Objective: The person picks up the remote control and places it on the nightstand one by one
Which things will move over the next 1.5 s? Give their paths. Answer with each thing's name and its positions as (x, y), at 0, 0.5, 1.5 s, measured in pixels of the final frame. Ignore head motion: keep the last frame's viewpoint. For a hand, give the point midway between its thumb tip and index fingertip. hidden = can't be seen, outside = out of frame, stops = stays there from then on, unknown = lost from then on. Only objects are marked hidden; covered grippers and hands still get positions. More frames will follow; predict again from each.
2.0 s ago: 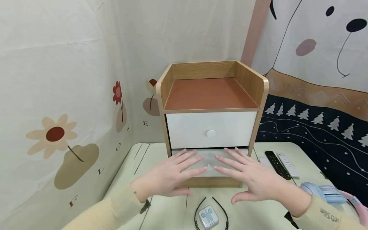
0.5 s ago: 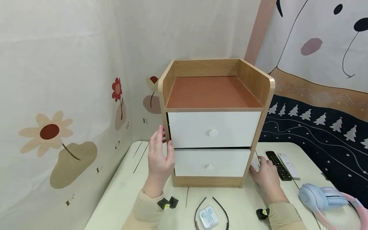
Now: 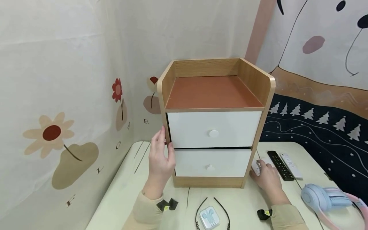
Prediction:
white remote control: (256, 168) (256, 166) (262, 146)
right hand: (251, 167) (251, 168) (255, 144)

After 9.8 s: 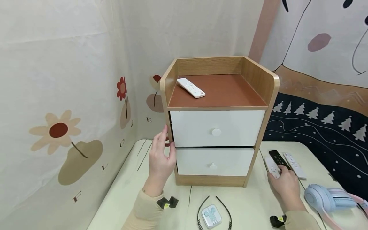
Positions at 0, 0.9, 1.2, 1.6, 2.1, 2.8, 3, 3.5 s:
white remote control: (273, 170) (273, 170) (273, 171) (274, 168) (268, 155) (276, 114) (279, 104) (293, 66)
right hand: (272, 171) (270, 173) (270, 173) (270, 170) (262, 156) (266, 108) (271, 97) (286, 72)

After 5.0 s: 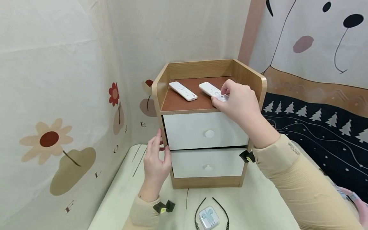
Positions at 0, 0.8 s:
white remote control: (214, 92) (198, 90)
right hand: (215, 96) (200, 96)

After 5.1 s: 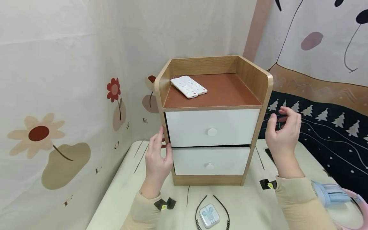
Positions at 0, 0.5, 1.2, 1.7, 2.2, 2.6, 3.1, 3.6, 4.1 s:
black remote control: (270, 155) (270, 155) (275, 160) (276, 161) (276, 160) (276, 160) (275, 161) (270, 159) (270, 144)
right hand: (274, 112) (269, 139) (272, 158) (276, 166) (276, 168) (277, 170) (272, 168) (267, 164) (266, 148)

